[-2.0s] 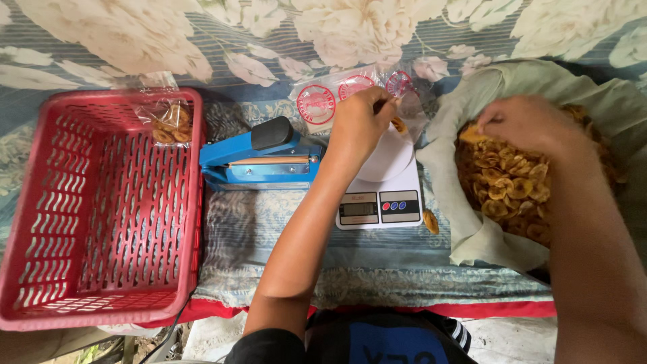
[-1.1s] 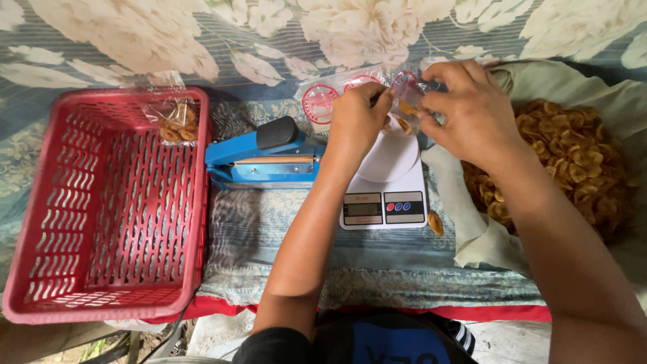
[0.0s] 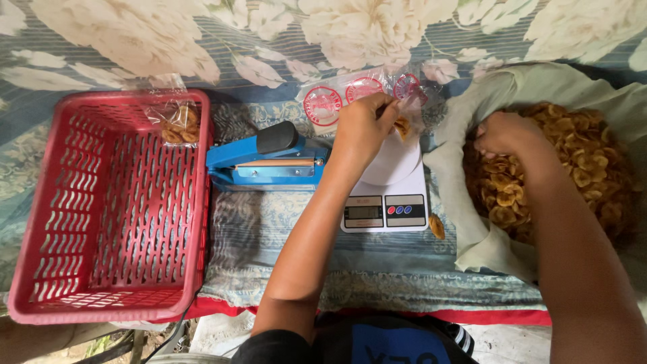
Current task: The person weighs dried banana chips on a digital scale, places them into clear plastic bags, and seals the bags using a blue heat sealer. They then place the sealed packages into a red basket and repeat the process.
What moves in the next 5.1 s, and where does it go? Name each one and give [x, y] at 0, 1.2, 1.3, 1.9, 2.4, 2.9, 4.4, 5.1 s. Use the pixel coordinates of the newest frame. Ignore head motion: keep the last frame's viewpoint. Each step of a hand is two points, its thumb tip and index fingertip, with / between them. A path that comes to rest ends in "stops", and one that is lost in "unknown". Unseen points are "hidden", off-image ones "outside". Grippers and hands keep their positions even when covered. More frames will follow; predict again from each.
left hand: [395, 104]/[395, 106] [398, 105]/[397, 106] [399, 102]/[395, 107] [399, 102]/[398, 108] [405, 97]/[404, 101] [405, 97]/[402, 107] [409, 100]/[404, 105] [407, 105]/[405, 110]
right hand: [481, 148]/[483, 144] [485, 152]/[479, 148] [484, 154]/[479, 150] [477, 153]/[484, 158] [477, 158]/[482, 159] [475, 152]/[482, 156] [490, 126]/[498, 124] [507, 123]/[507, 117]

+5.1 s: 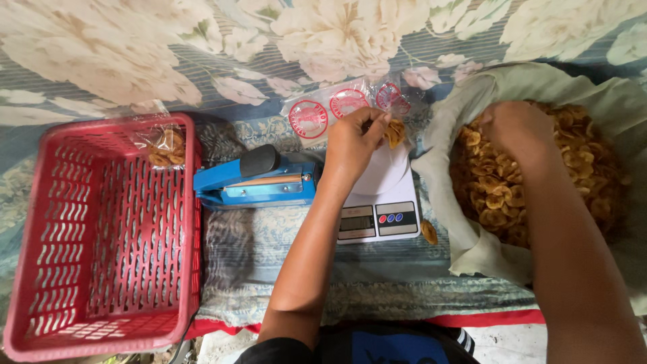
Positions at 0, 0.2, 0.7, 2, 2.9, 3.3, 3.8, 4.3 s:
clear plastic bag with a few banana chips: [397, 127] [397, 127] [395, 127] [383, 126] [385, 112] [389, 105] [384, 113] [375, 117]
left hand: [388, 116]/[387, 121] [387, 117]/[385, 121] [387, 118]/[384, 125] [384, 106]/[382, 110] [394, 119]/[383, 100] [388, 98]/[380, 95] [365, 89]/[365, 90] [354, 93]/[353, 95]
right hand: [489, 125]/[489, 119] [494, 119]/[493, 118] [472, 136]/[476, 127] [393, 124]/[401, 123] [399, 101]/[391, 88] [409, 110]/[395, 88] [396, 102]/[396, 104] [394, 104]/[400, 99]

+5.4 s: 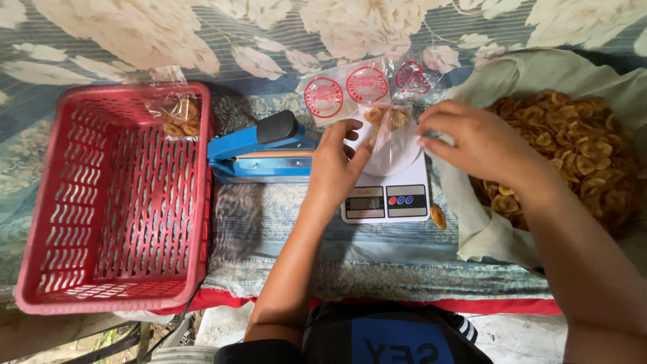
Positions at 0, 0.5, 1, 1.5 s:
clear plastic bag with a few banana chips: [387, 131] [387, 131] [385, 128] [401, 101]
left hand: [370, 145]/[356, 125] [367, 124]/[366, 114] [382, 160]/[361, 117] [378, 79]/[377, 75]
right hand: [423, 145]/[422, 134] [498, 86]/[499, 83] [429, 158]/[424, 139] [432, 105]/[430, 95]

